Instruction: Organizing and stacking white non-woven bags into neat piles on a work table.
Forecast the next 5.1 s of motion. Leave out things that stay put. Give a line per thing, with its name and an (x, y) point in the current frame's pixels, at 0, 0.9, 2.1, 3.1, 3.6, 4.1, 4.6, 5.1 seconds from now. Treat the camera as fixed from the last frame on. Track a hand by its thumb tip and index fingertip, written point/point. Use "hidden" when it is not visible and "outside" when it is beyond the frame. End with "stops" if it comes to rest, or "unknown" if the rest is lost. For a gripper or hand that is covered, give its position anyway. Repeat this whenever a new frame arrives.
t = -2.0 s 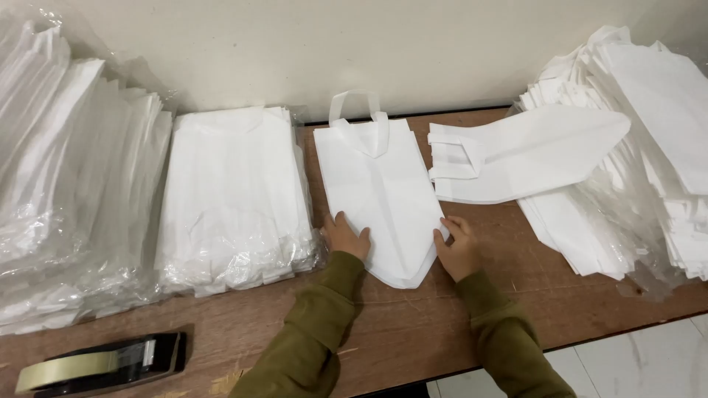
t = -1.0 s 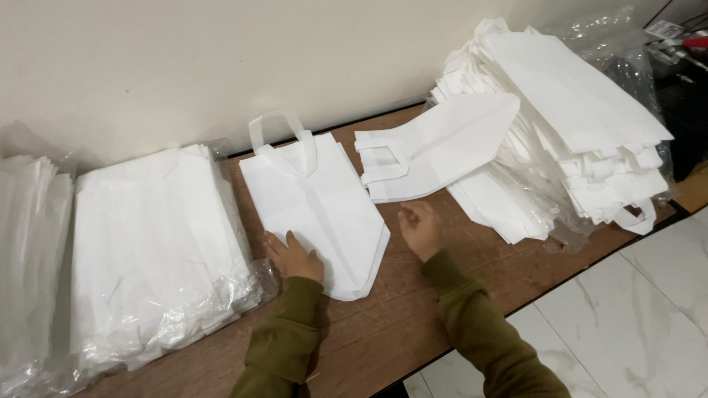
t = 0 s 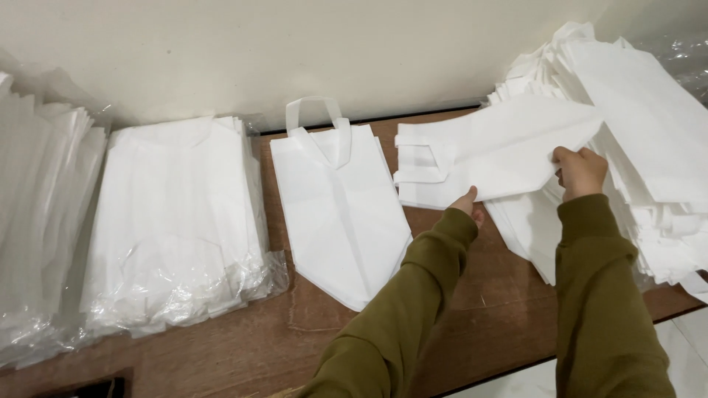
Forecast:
white non-woven bag: (492, 149) (339, 192) (326, 207) stops
stack of white non-woven bags: (647, 149) (647, 149) (647, 149) (635, 155) (604, 172) (482, 191) (487, 191) (472, 184)
white non-woven bag: (647, 119) (647, 119) (647, 119) (660, 136) (620, 150) (486, 173) (488, 176) (494, 189)
left hand: (474, 185)/(473, 204) (280, 182)/(268, 166) (541, 151)/(506, 149) (636, 183)/(591, 180) (587, 199)/(547, 177) (467, 229)/(436, 220) (468, 226)/(422, 202) (457, 218)/(440, 206)
right hand: (556, 158)/(577, 164) (402, 217)/(410, 197) outside outside (676, 204)/(675, 222) (530, 204)/(551, 214) (549, 221)/(602, 222) (571, 244)/(600, 226)

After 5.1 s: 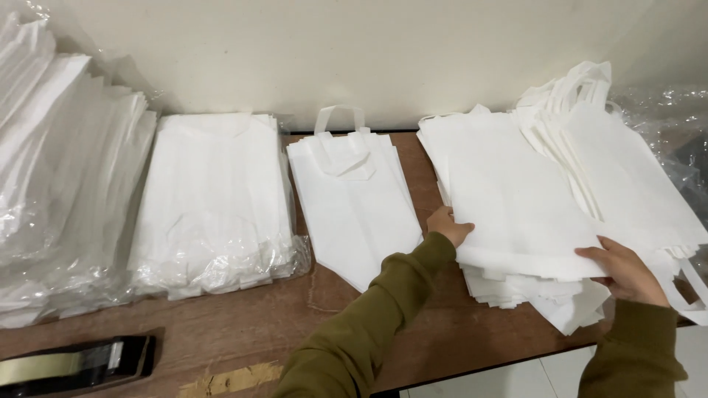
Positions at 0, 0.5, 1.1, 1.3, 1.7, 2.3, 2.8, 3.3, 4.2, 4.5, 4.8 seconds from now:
white non-woven bag: (511, 197) (442, 132) (350, 193) (350, 192) (359, 200) (351, 190) (348, 192) (357, 195) (363, 199) (357, 195) (357, 195)
left hand: (473, 224)/(457, 213) (378, 176)/(370, 155) (322, 228)/(299, 210) (332, 228)/(304, 215) (331, 227)/(313, 205) (324, 217)/(296, 198) (353, 259)/(313, 213) (328, 181)/(296, 188) (319, 204)/(299, 188) (416, 170)/(404, 173) (469, 203)/(439, 195)
right hand: (575, 250)/(600, 239) (491, 209)/(515, 190) (397, 225)/(411, 208) (397, 221)/(417, 207) (404, 234)/(411, 220) (398, 213)/(407, 208) (380, 232)/(401, 215) (393, 185)/(414, 179) (399, 214)/(415, 194) (526, 187)/(531, 186) (535, 206)/(565, 213)

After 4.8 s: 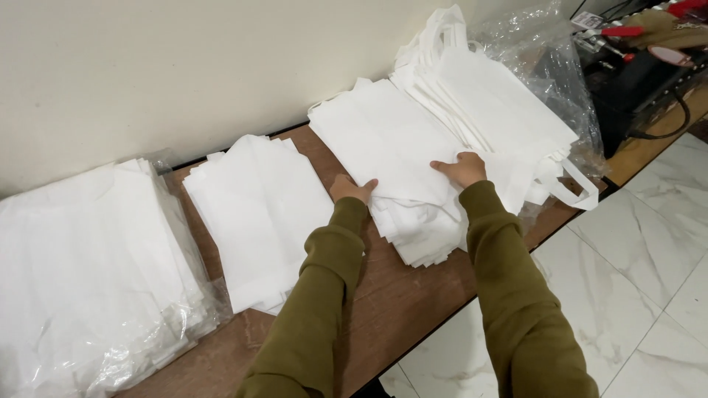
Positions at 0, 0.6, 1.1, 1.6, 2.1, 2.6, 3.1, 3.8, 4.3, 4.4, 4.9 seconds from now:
white non-woven bag: (385, 142) (403, 145) (323, 110) (269, 233) (269, 227) (274, 237) (279, 238) (288, 233) (276, 238) (276, 239) (275, 247)
left hand: (376, 181)/(348, 181) (369, 176)/(361, 162) (268, 170)/(257, 147) (239, 268)/(220, 255) (242, 272)/(224, 258) (252, 273)/(222, 263) (230, 203)/(228, 186) (233, 185)/(217, 156) (218, 179)/(220, 184) (218, 181)/(217, 188) (212, 189)/(209, 184)
right hand: (435, 161)/(463, 158) (450, 166)/(456, 146) (378, 182)/(396, 148) (311, 260)/(330, 238) (318, 251)/(341, 229) (329, 232)/(342, 218) (296, 197)/(293, 188) (271, 162)/(262, 133) (289, 159)/(280, 154) (291, 161)/(281, 157) (297, 163)/(298, 158)

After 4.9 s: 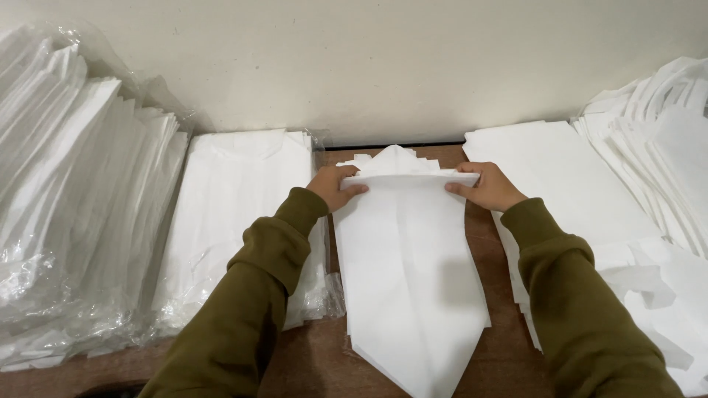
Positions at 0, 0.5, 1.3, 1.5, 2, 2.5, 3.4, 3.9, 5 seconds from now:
white non-woven bag: (412, 271) (408, 244) (406, 237) (407, 238) (408, 232) stops
white non-woven bag: (559, 186) (559, 186) (559, 186) (559, 186) (559, 186) (559, 186) (557, 200) (569, 221) (424, 125)
left hand: (364, 186)/(361, 180) (359, 169)/(333, 153) (389, 244)/(359, 217) (389, 246)/(357, 218) (371, 241)/(356, 217) (404, 252)/(378, 210) (523, 254)/(510, 242) (514, 263)/(499, 242) (348, 207)/(332, 181)
right hand: (457, 189)/(459, 184) (432, 161)/(454, 141) (450, 245)/(453, 222) (453, 250)/(459, 226) (450, 250)/(458, 224) (474, 239)/(483, 220) (649, 253)/(687, 244) (629, 287)/(631, 276) (469, 218)/(485, 189)

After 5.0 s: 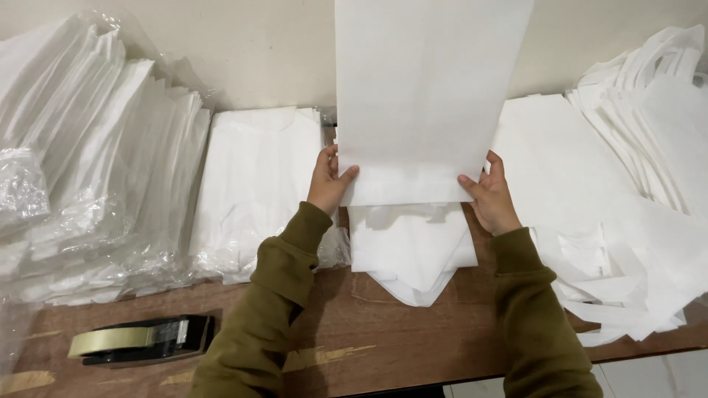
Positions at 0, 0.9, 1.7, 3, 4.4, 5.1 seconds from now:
white non-woven bag: (423, 94) (396, 161) (400, 192) (388, 182) stops
white non-woven bag: (553, 164) (553, 164) (553, 164) (553, 164) (550, 168) (505, 190)
left hand: (355, 167)/(341, 146) (370, 224)/(370, 202) (397, 251)/(393, 242) (393, 245)/(377, 209) (519, 216)/(488, 195) (451, 233)/(445, 203)
right hand: (462, 176)/(477, 150) (437, 219)/(444, 186) (449, 219)/(447, 221) (441, 221)/(446, 207) (596, 208)/(621, 206) (563, 240)/(570, 214)

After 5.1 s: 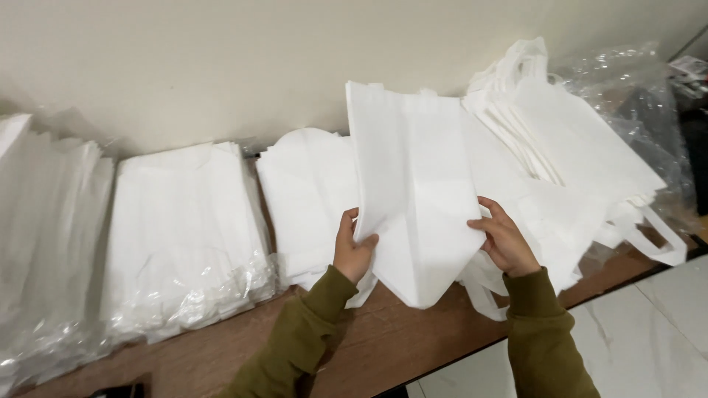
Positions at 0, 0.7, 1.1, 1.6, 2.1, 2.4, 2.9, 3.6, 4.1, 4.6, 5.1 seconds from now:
white non-woven bag: (414, 188) (329, 233) (342, 246) (312, 201) (316, 194) (323, 194) stops
white non-woven bag: hidden (444, 162) (444, 162) (444, 162) (444, 162) (444, 162) (444, 162) (456, 164) (453, 170) (413, 135) (320, 106)
left hand: (375, 235)/(365, 210) (292, 275)/(282, 256) (304, 278)/(291, 258) (303, 243)/(284, 226) (308, 244)/(281, 228) (305, 246)/(280, 229) (398, 189)/(386, 185) (446, 215)/(419, 193) (423, 199)/(405, 184) (371, 182)/(381, 195) (265, 131)/(261, 120)
right hand: (471, 223)/(473, 199) (399, 228)/(402, 208) (416, 223)/(410, 215) (374, 210)/(379, 201) (366, 227)/(373, 216) (371, 226)/(377, 216) (468, 181)/(471, 179) (525, 195)/(536, 198) (511, 191)/(506, 172) (445, 139)/(446, 103) (383, 134)/(395, 117)

